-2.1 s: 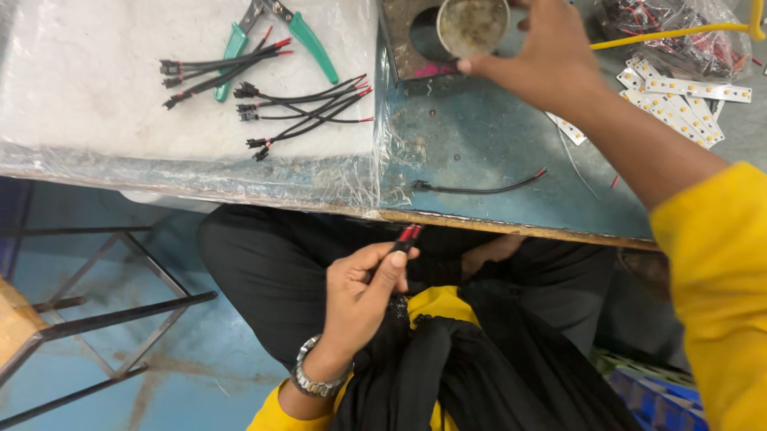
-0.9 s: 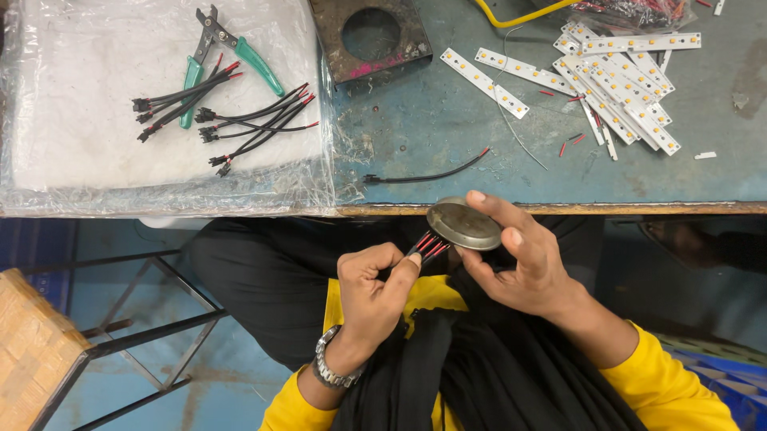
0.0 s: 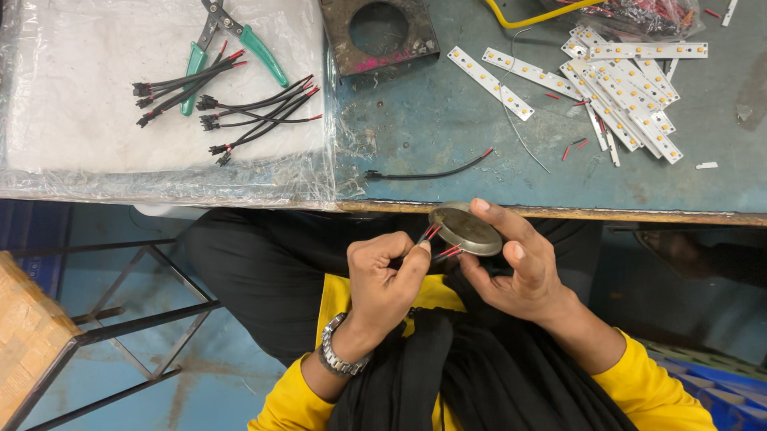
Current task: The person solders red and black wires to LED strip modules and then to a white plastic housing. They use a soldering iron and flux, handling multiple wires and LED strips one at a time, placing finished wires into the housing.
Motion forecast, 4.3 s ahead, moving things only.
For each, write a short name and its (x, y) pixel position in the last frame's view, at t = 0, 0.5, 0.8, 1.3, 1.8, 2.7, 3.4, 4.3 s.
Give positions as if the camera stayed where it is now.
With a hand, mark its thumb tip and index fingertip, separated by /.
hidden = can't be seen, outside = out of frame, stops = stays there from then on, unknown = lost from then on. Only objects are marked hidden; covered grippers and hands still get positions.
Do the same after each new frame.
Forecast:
bunch of red and black connector wires: (422, 247) (424, 245) (425, 244) (421, 247) (408, 241) (398, 251) (410, 253) (409, 253)
right hand: (463, 246)/(510, 245) (463, 248)/(507, 244) (466, 240)/(514, 235) (469, 243)/(516, 237) (466, 241)/(527, 225) (455, 252)/(507, 235) stops

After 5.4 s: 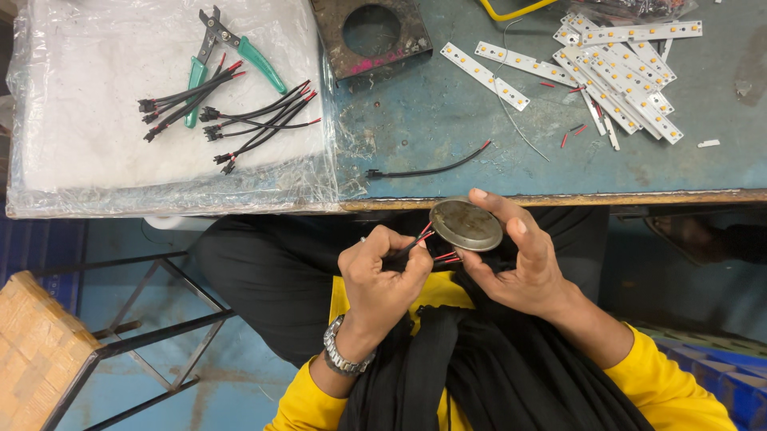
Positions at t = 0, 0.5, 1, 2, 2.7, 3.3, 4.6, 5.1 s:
round metal flux tin: (465, 224) (468, 222) (469, 222) (467, 222) (467, 226) (463, 229) (480, 212) (476, 220)
bunch of red and black connector wires: (412, 245) (396, 244) (399, 246) (401, 247) (397, 247) (401, 247) (399, 241) (408, 248)
right hand: (461, 248)/(512, 222) (464, 247)/(518, 216) (464, 250)/(514, 208) (464, 256)/(523, 198) (463, 254)/(517, 213) (461, 250)/(506, 236) (474, 246)/(539, 192) (473, 251)/(532, 203)

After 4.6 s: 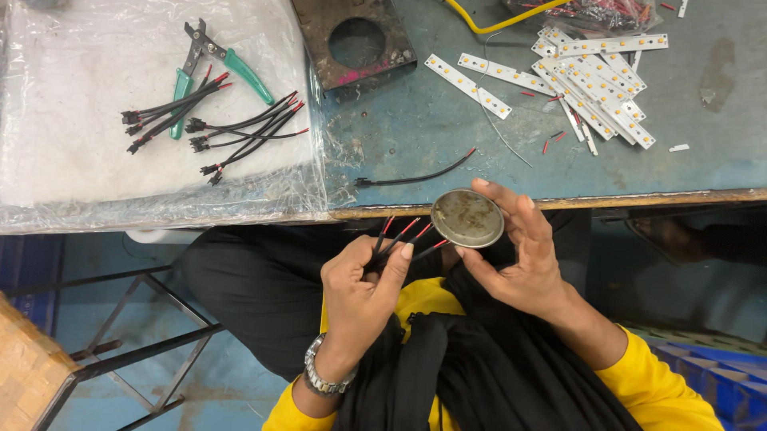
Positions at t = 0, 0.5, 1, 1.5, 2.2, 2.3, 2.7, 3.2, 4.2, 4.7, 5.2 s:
round metal flux tin: (466, 218) (463, 225) (462, 226) (462, 227) (462, 227) (462, 227) (462, 227) (459, 228) stops
bunch of red and black connector wires: (388, 248) (398, 255) (397, 253) (399, 253) (394, 255) (393, 257) (400, 260) (396, 258) (398, 262) (398, 263) (387, 259)
left hand: (406, 247)/(399, 249) (412, 249)/(396, 261) (412, 248)/(398, 259) (414, 247)/(401, 259) (409, 250)/(393, 261) (409, 250)/(394, 262) (411, 253)/(395, 264) (409, 253)/(393, 264) (410, 258)/(396, 266) (408, 257)/(395, 264) (405, 257)/(389, 268)
right hand: (462, 251)/(522, 197) (461, 256)/(516, 208) (459, 257)/(513, 208) (460, 257)/(514, 210) (459, 256)/(514, 209) (460, 257)/(514, 210) (459, 257)/(514, 211) (457, 258)/(512, 215) stops

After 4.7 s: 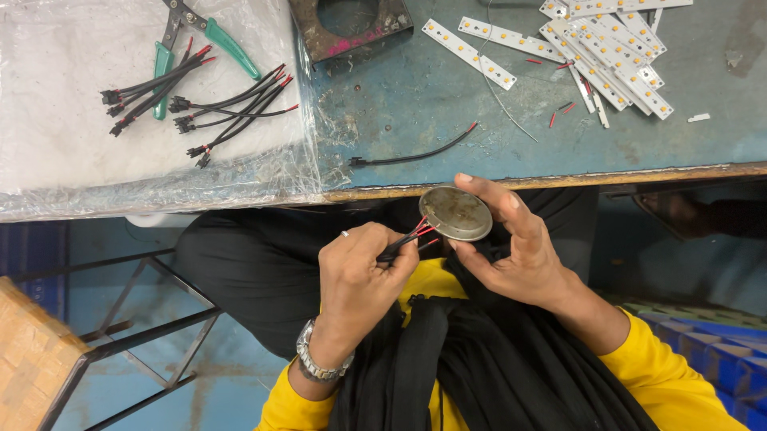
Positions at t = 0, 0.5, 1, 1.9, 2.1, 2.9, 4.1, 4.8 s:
bunch of red and black connector wires: (399, 244) (387, 240) (384, 239) (370, 233) (373, 235) (382, 241) (388, 243) (367, 236)
left hand: (409, 238)/(395, 246) (406, 237)/(390, 249) (403, 238)/(395, 237) (394, 237)/(385, 239) (393, 239)/(383, 252) (399, 238)/(381, 259) (401, 238)/(384, 256) (389, 239)/(379, 251)
right hand: (455, 241)/(506, 196) (458, 241)/(511, 195) (459, 241)/(514, 190) (459, 237)/(514, 183) (458, 237)/(510, 189) (451, 233)/(490, 222) (450, 236)/(496, 211) (457, 230)/(493, 182)

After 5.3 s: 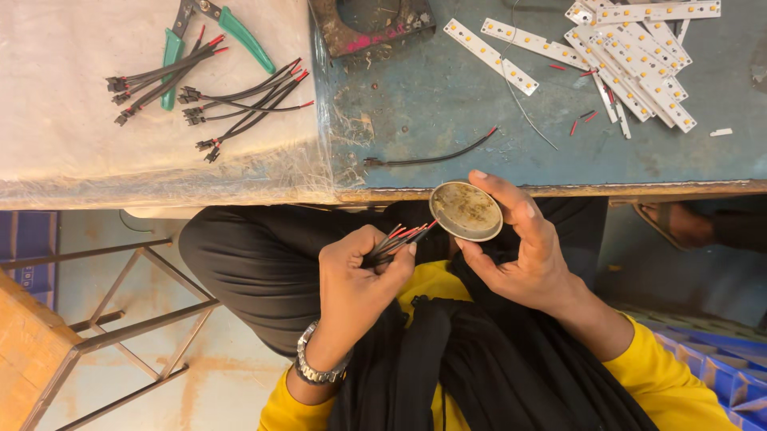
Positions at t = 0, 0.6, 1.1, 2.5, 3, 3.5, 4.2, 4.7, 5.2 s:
round metal flux tin: (466, 211) (467, 213) (468, 212) hidden outside stops
bunch of red and black connector wires: (389, 245) (394, 247) (396, 246) (324, 243) (311, 236) (311, 229) (477, 189) (480, 167) (472, 167)
blue and yellow soldering iron: hidden hidden hidden hidden hidden hidden (678, 166) (647, 160) (639, 162)
left hand: (408, 245)/(388, 264) (413, 245)/(395, 261) (415, 247)/(399, 261) (340, 249)/(342, 244) (321, 236)/(320, 240) (323, 233)/(322, 238) (491, 192)/(482, 196) (497, 168)/(496, 174) (491, 170)/(485, 175)
right hand: (463, 235)/(512, 195) (462, 237)/(526, 203) (462, 237)/(523, 201) unknown

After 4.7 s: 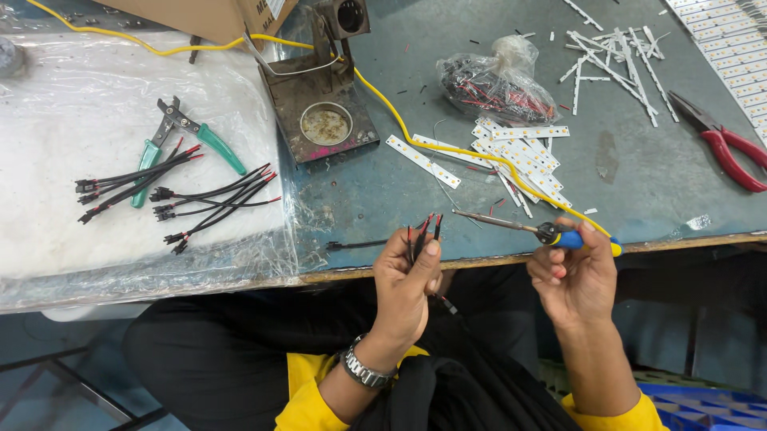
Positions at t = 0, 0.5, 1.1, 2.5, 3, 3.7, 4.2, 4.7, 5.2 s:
blue and yellow soldering iron: (545, 233) (540, 235) (535, 237) (535, 238) (533, 239) stops
right hand: (589, 226)/(565, 224) (583, 227)/(559, 225) (577, 230)/(553, 230) (575, 231)/(552, 231) stops

